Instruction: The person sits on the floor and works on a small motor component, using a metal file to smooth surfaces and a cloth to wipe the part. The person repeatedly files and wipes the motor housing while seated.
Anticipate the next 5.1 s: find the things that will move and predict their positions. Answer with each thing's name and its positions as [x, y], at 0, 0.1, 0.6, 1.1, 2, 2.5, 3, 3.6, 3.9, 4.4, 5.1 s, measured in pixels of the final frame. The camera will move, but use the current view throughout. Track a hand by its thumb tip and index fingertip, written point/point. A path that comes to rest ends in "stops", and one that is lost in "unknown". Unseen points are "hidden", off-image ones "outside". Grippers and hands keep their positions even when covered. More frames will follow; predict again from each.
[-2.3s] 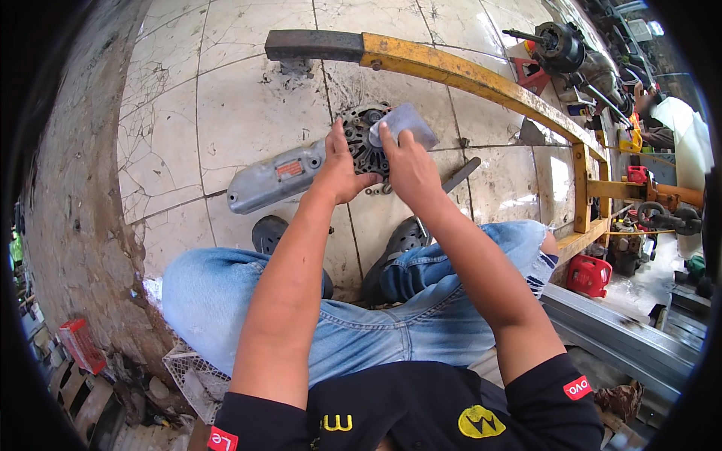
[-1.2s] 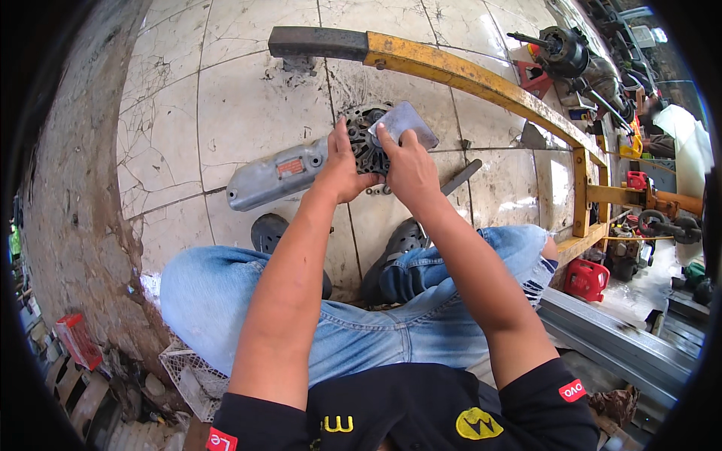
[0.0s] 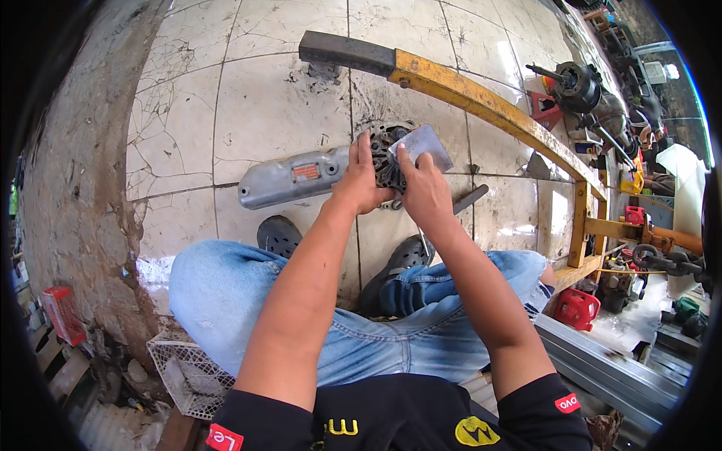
right hand: [410, 187]/[401, 151] [407, 194]/[402, 157] [408, 189]/[402, 151] [424, 189]/[419, 152] [416, 186]/[410, 148] [406, 189]/[397, 150] [411, 194]/[402, 156] [417, 192]/[404, 157] [417, 188]/[407, 152] [413, 188]/[403, 153] [408, 184]/[401, 147]

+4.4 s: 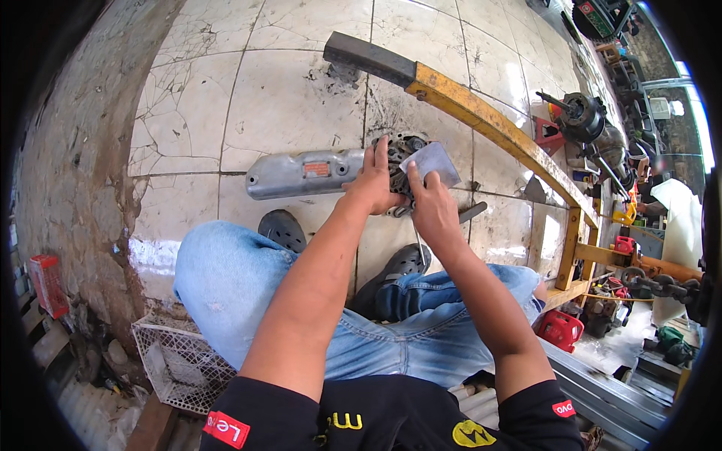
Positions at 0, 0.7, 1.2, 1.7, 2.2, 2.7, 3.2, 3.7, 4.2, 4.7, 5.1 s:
grey sandpaper sheet: [431, 163] [432, 151] [441, 163] [435, 157] [437, 156] [432, 165] [431, 171] [428, 148] [438, 159] [430, 151] [430, 157]

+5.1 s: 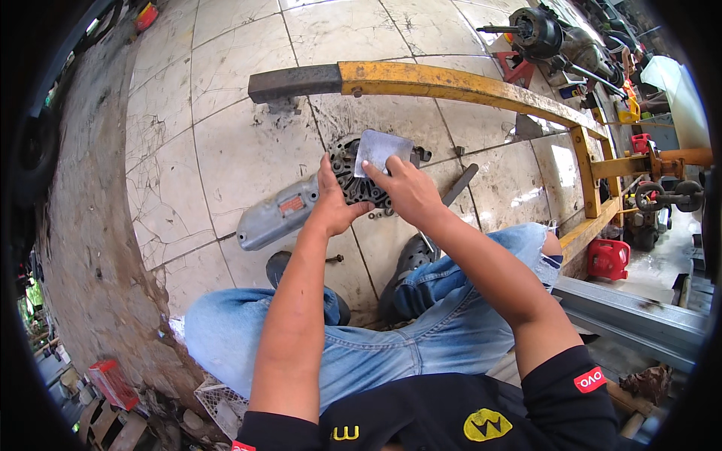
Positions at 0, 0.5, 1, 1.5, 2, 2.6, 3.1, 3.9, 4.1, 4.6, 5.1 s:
grey sandpaper sheet: [382, 151] [382, 154] [395, 132] [388, 156] [389, 151] [390, 160] [391, 151] [414, 166] [405, 161] [394, 147] [399, 154]
right hand: [390, 187]/[365, 161] [381, 190]/[362, 160] [389, 169]/[374, 140] [388, 196]/[370, 163] [387, 196]/[370, 160] [389, 200]/[373, 164] [387, 195]/[373, 159] [413, 196]/[413, 165] [404, 193]/[401, 162] [390, 183]/[374, 155] [397, 185]/[376, 160]

